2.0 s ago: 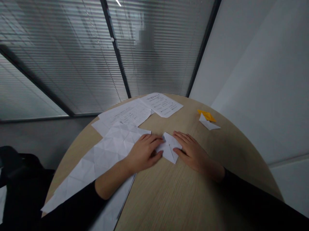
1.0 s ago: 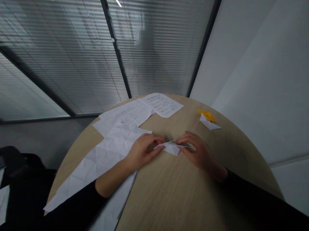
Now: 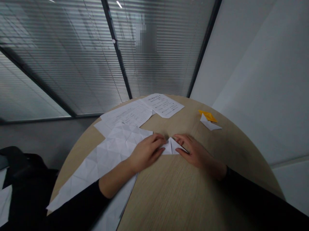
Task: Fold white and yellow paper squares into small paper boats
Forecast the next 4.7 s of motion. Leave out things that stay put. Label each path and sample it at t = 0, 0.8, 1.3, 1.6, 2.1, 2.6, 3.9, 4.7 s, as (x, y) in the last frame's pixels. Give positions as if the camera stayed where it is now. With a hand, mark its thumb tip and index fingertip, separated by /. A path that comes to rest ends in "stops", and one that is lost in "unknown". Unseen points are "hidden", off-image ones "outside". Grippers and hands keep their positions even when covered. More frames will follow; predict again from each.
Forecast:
white folded paper boat: (171, 147) (172, 148) (172, 152) (172, 153) (173, 150) (171, 148) (171, 153) (170, 152)
left hand: (164, 149)/(167, 146) (165, 154)/(168, 151) (164, 153)/(169, 152) (164, 151)/(168, 147) (164, 152)/(167, 145) (161, 150)/(168, 148) (165, 150)/(165, 148) (164, 152)/(169, 150)
right hand: (178, 148)/(172, 137) (177, 157)/(171, 139) (172, 157)/(168, 150) (176, 150)/(170, 148) (181, 147)/(174, 142) (180, 149)/(177, 146) (177, 149)/(175, 147) (173, 160)/(164, 144)

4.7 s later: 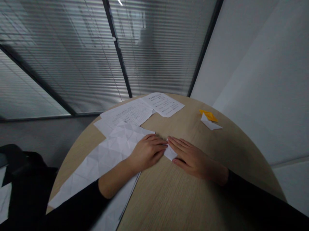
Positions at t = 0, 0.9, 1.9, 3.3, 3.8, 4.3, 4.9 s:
left hand: (164, 151)/(169, 149) (165, 155)/(170, 148) (167, 152)/(168, 149) (168, 154)/(173, 153) (170, 158)/(167, 145) stops
right hand: (174, 159)/(165, 143) (178, 157)/(170, 147) (179, 153)/(171, 148) (175, 151)/(173, 144) (173, 156)/(169, 142) (173, 158)/(168, 144) (171, 160)/(168, 144)

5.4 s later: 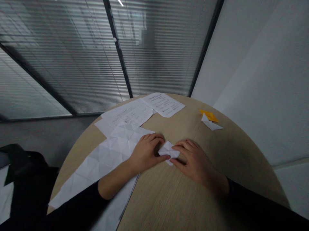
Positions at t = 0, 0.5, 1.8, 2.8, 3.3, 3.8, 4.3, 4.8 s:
white folded paper boat: (168, 151) (169, 150) (171, 151) (171, 150) (169, 151) (173, 146) (173, 147) (172, 149)
left hand: (169, 158)/(165, 145) (168, 155)/(160, 147) (167, 156)/(166, 157) (168, 151)/(168, 150) (170, 152)/(167, 146) (167, 149)/(169, 146) (171, 153)/(169, 144) (170, 151)/(169, 152)
right hand: (172, 158)/(171, 150) (174, 156)/(176, 144) (175, 157)/(176, 158) (173, 153)/(168, 151) (175, 148)/(170, 151) (179, 147)/(176, 144) (177, 148)/(178, 147) (173, 151)/(174, 153)

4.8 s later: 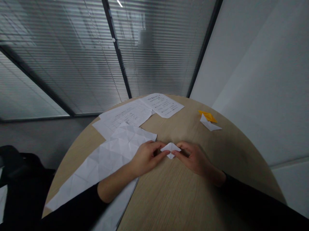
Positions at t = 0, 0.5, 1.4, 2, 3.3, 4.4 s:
white folded paper boat: (171, 150) (170, 152) (172, 141) (170, 145) (171, 150) (230, 125)
left hand: (169, 152)/(168, 153) (170, 150)/(169, 150) (163, 141)/(159, 141) (171, 154)/(166, 145) (171, 153)/(169, 151) (167, 152)/(168, 148)
right hand: (172, 152)/(173, 154) (174, 149)/(174, 152) (184, 138)/(184, 141) (181, 142)/(181, 146) (173, 152)/(174, 154) (233, 128)/(235, 127)

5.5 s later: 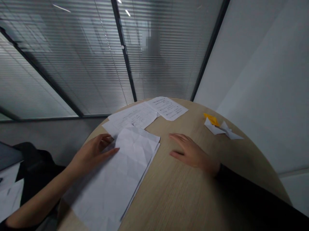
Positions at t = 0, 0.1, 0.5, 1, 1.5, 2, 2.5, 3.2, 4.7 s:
creased white paper sheet: (122, 169) (122, 169) (125, 167) (125, 168) (128, 170) (155, 162) (179, 165) (184, 154) (182, 139)
right hand: (171, 153)/(167, 137) (164, 152)/(161, 136) (150, 153)/(152, 135) (147, 153)/(149, 133) (153, 145)/(152, 129) (172, 130)/(172, 126) (185, 151)/(177, 138) (189, 142)/(183, 133) (206, 155)/(198, 135)

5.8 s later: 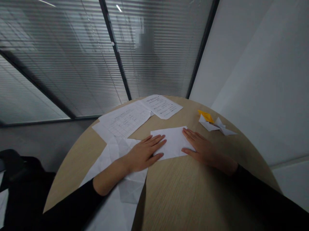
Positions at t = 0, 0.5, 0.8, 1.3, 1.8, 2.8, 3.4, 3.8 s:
left hand: (162, 156)/(169, 142) (166, 161)/(166, 149) (165, 157)/(164, 152) (164, 155)/(164, 154) (165, 157)/(168, 148) (159, 144)/(153, 149) (161, 151)/(169, 148) (162, 153)/(171, 148)
right hand: (183, 149)/(181, 130) (185, 147)/(179, 134) (182, 156)/(177, 140) (185, 148)/(177, 142) (182, 150)/(172, 149) (186, 145)/(187, 145) (179, 154)/(172, 137) (179, 155)/(175, 136)

